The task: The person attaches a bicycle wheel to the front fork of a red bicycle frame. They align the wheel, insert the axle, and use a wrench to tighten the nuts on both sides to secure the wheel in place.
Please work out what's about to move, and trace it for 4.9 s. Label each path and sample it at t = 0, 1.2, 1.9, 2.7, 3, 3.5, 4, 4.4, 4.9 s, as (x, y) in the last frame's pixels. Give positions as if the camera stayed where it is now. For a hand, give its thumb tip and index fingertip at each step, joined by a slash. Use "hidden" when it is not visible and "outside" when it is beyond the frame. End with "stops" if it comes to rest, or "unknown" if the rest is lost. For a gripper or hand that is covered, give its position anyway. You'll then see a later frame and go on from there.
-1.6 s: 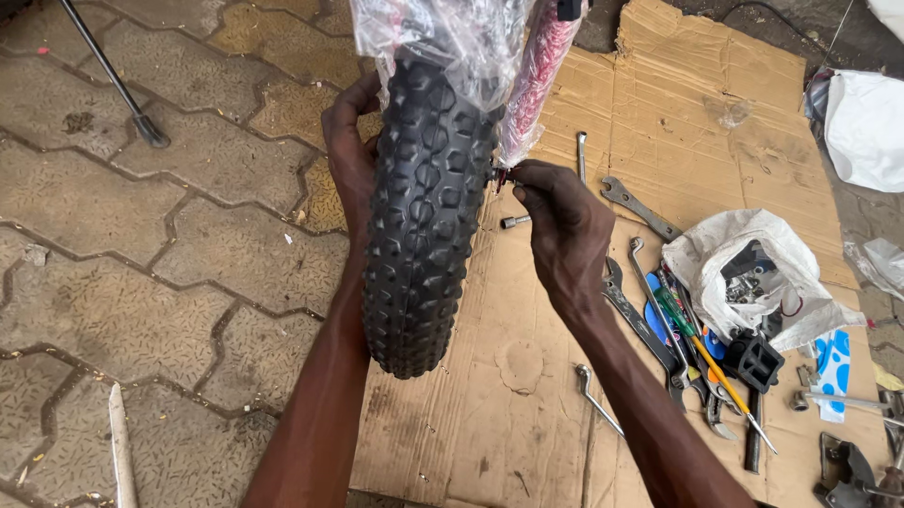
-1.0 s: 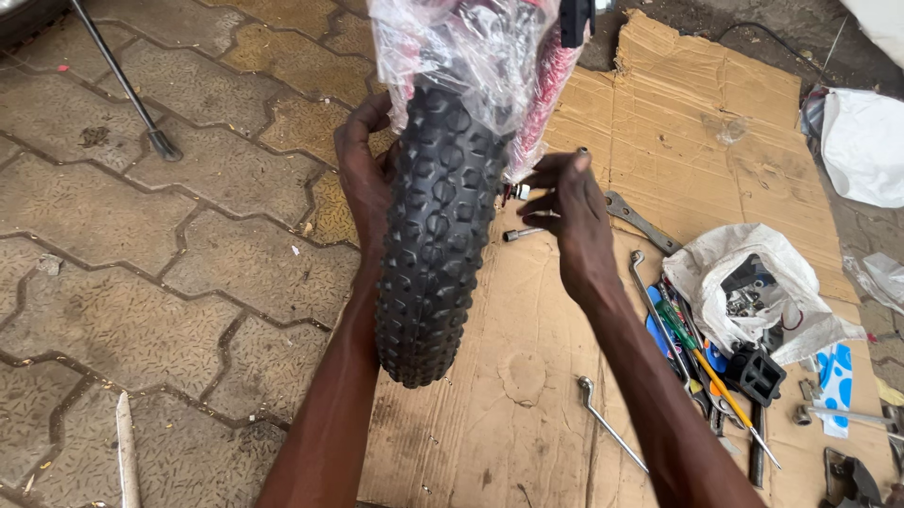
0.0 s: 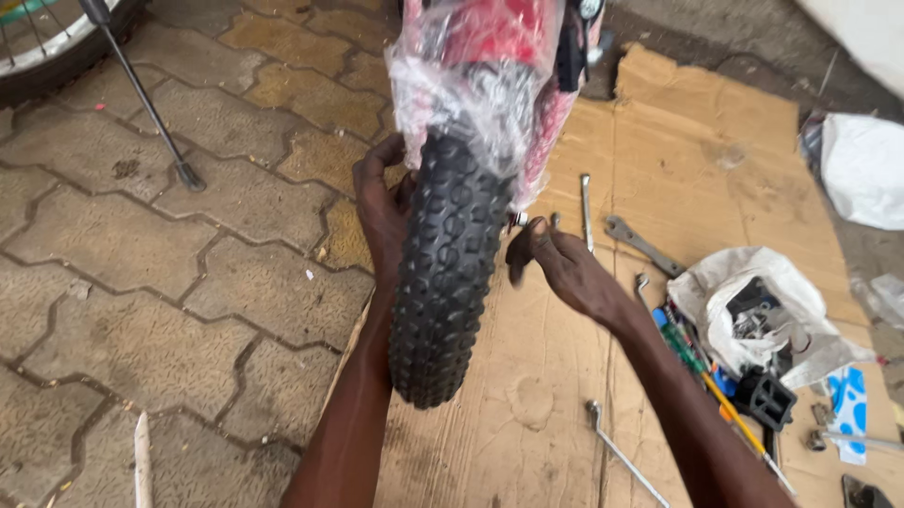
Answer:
small red bicycle with black knobby front wheel: (452, 240) (474, 226) (477, 226) (477, 224) (477, 217) (507, 210) (554, 201) (551, 202) (556, 193)
left hand: (445, 168)/(405, 139) (423, 173)/(412, 141) (420, 177)/(413, 144) (421, 174)/(413, 139) (425, 175)/(414, 141) (398, 157)/(407, 166) (432, 50)/(452, 78) (435, 81)/(462, 96) (443, 80)/(455, 106)
right hand: (565, 211)/(524, 248) (541, 205)/(538, 235) (539, 209)/(532, 241) (540, 211)/(537, 236) (540, 205)/(535, 230) (422, 335)/(542, 231) (615, 340)/(670, 221) (599, 303)/(681, 208) (619, 297)/(675, 199)

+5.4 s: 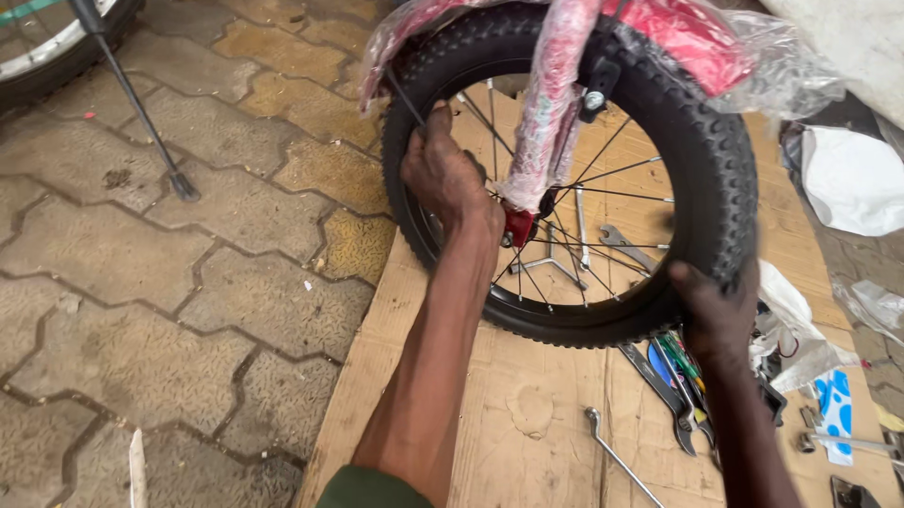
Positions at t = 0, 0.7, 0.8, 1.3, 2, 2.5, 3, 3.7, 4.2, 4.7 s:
left hand: (439, 112)/(458, 113) (442, 120)/(455, 113) (441, 121)/(454, 115) (440, 119)/(467, 126) (431, 113)/(459, 126) (430, 112)/(451, 146) (438, 115)/(458, 113) (434, 114)/(453, 109) (436, 112)/(454, 109) (433, 115)/(457, 120)
right hand: (670, 274)/(728, 221) (479, 335)/(473, 320) (501, 303)/(501, 291) (512, 276)/(519, 252) (523, 281)/(506, 257) (508, 267)/(487, 242) (490, 254)/(506, 237) (507, 265)/(524, 256) (510, 274)/(526, 249) (512, 280)/(521, 252)

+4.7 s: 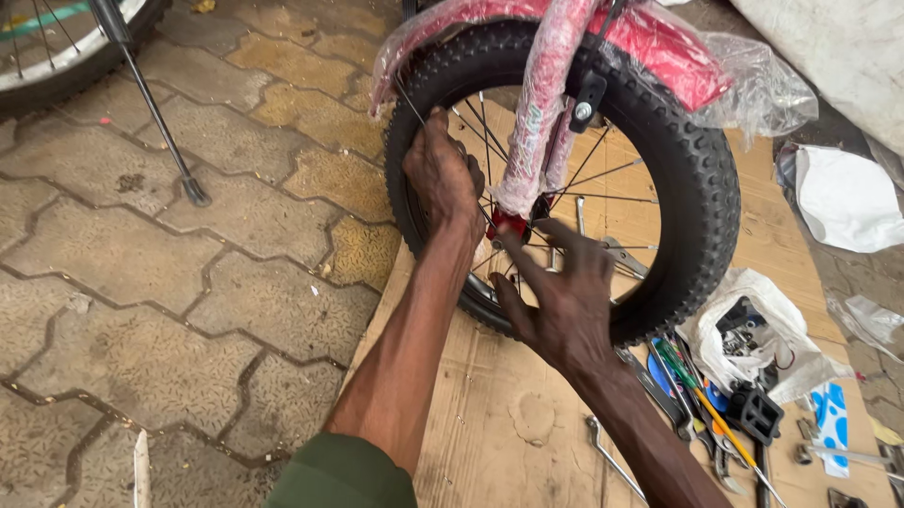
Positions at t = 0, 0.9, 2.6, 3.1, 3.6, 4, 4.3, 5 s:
small red bicycle with black knobby front wheel: (554, 190) (562, 198) hidden (544, 206) (555, 211) (564, 215) (545, 208) (554, 197)
silver offset ring wrench: (619, 470) (619, 470) (619, 470) (639, 455) (573, 430) stops
silver offset ring wrench: (672, 384) hidden hidden hidden hidden hidden (606, 364) (547, 300)
left hand: (429, 119)/(453, 124) (454, 116)/(471, 150) unknown
right hand: (504, 280)/(513, 252) (511, 255)/(511, 240) (659, 427)/(663, 425) (624, 419)/(625, 421) (717, 385)/(717, 373) (708, 379)/(710, 355) (606, 383)/(606, 367) (551, 306)/(552, 315)

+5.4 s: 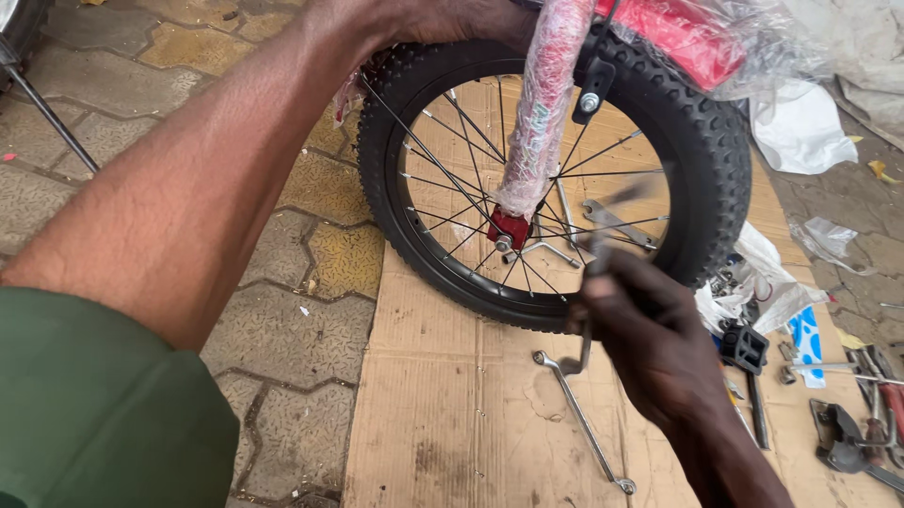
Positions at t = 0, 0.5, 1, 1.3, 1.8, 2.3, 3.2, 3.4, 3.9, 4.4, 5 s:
small red bicycle with black knobby front wheel: (544, 176) (534, 172) (549, 182) (550, 187) (530, 192) (557, 193) (546, 196) (546, 181) (546, 199) (542, 191) (542, 189)
silver offset ring wrench: (596, 275) (541, 305) (664, 256) (639, 228) (487, 326) (464, 151) (437, 188) (613, 207) (450, 181) (609, 171) (516, 327)
small silver axle nut: (503, 244) (503, 244) (506, 253) (515, 258) (496, 257) (518, 252) (508, 252) (509, 235) (521, 251) (529, 224) (511, 246)
left hand: (547, 48)/(540, 30) (525, 36)/(510, 26) (556, 53)/(559, 43) (557, 67)/(548, 44) (537, 75)/(510, 31) (534, 64)/outside (529, 32)/outside (530, 18)/outside (541, 43)/outside (529, 26)/outside (524, 41)/outside
right hand: (594, 286)/(576, 264) (545, 312)/(538, 299) (637, 246)/(658, 233) (616, 236)/(635, 222) (498, 396)/(511, 352) (417, 240)/(460, 176) (399, 261)/(424, 213) (535, 265)/(630, 204) (435, 285)/(462, 216) (583, 274)/(583, 217) (511, 319)/(511, 321)

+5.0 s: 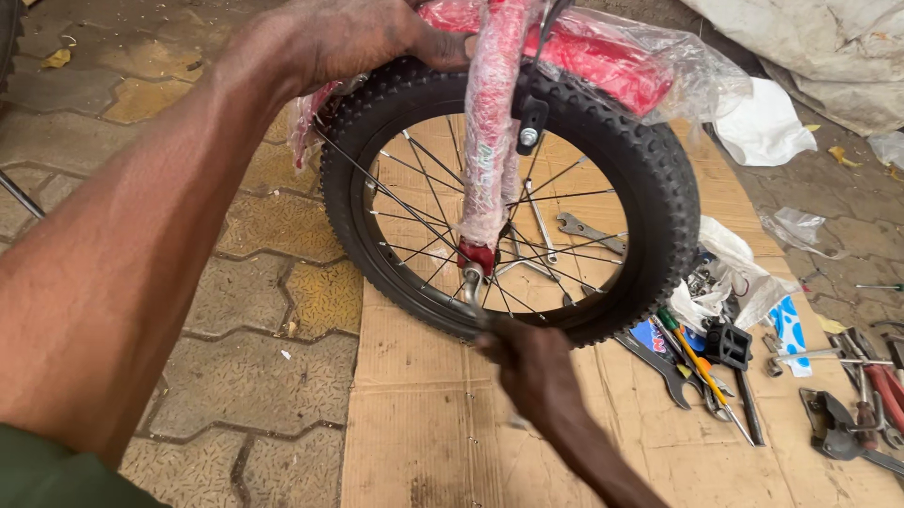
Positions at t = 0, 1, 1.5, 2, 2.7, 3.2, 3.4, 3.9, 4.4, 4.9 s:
small red bicycle with black knobby front wheel: (501, 205) (489, 220) (441, 262) (453, 275) (416, 275) (414, 279) (417, 279) (420, 262) (435, 271) (431, 265)
silver offset ring wrench: (492, 346) (796, 267) (587, 393) (590, 404) (515, 316) (520, 336) (520, 334) (515, 330) (503, 339) (540, 337)
small silver axle nut: (473, 271) (391, 293) (391, 293) (391, 293) (391, 293) (391, 293) (391, 293) (391, 293) (391, 293) hidden
left hand: (458, 73)/(468, 25) (430, 48)/outside (354, 14)/(400, 60) outside (477, 66)/outside (547, 226)/outside (553, 217)/outside (360, 205)/(325, 57) (473, 123)/outside (418, 74)/outside
right hand: (485, 338)/(486, 339) (719, 293)/(692, 288) (594, 386)/(557, 387) (581, 345)/(564, 325) (504, 270)/(480, 270) (501, 279)/(478, 278) (506, 276)/(485, 273) (508, 272)/(489, 267) (496, 271)/(476, 270) (512, 257)/(478, 281)

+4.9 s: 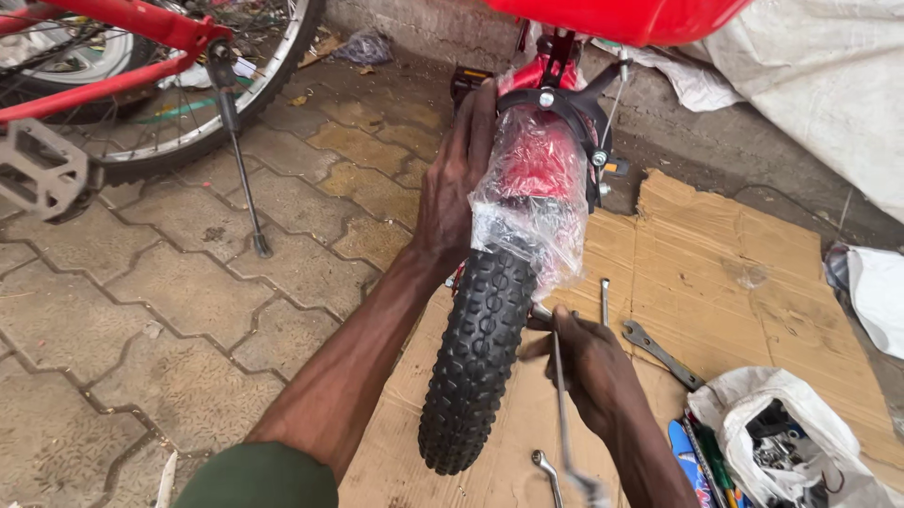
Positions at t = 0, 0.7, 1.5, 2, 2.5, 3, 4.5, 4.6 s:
small red bicycle with black knobby front wheel: (494, 296) (502, 296) (493, 283) (457, 286) (463, 287) (459, 287) (486, 279) (475, 279)
silver offset ring wrench: (559, 388) (546, 332) (541, 325) (572, 318) (560, 316) (571, 259) (610, 223) (599, 217)
small silver axle nut: (541, 312) (545, 308) (537, 299) (520, 307) (530, 306) (525, 302) (535, 306) (527, 302)
left hand: (517, 162)/(482, 87) (450, 151)/(476, 87) (457, 158)/(469, 91) (440, 157)/(437, 79) (432, 176)/(426, 113) (432, 176)/(422, 120) (492, 153)/(468, 94) (496, 154)/(471, 94)
right hand: (556, 312)/(527, 326) (560, 295)/(550, 329) (544, 313)/(536, 320) (562, 324)/(553, 322) (540, 311)/(539, 321) (547, 313)/(543, 306) (584, 318)/(556, 300) (570, 309)/(555, 285)

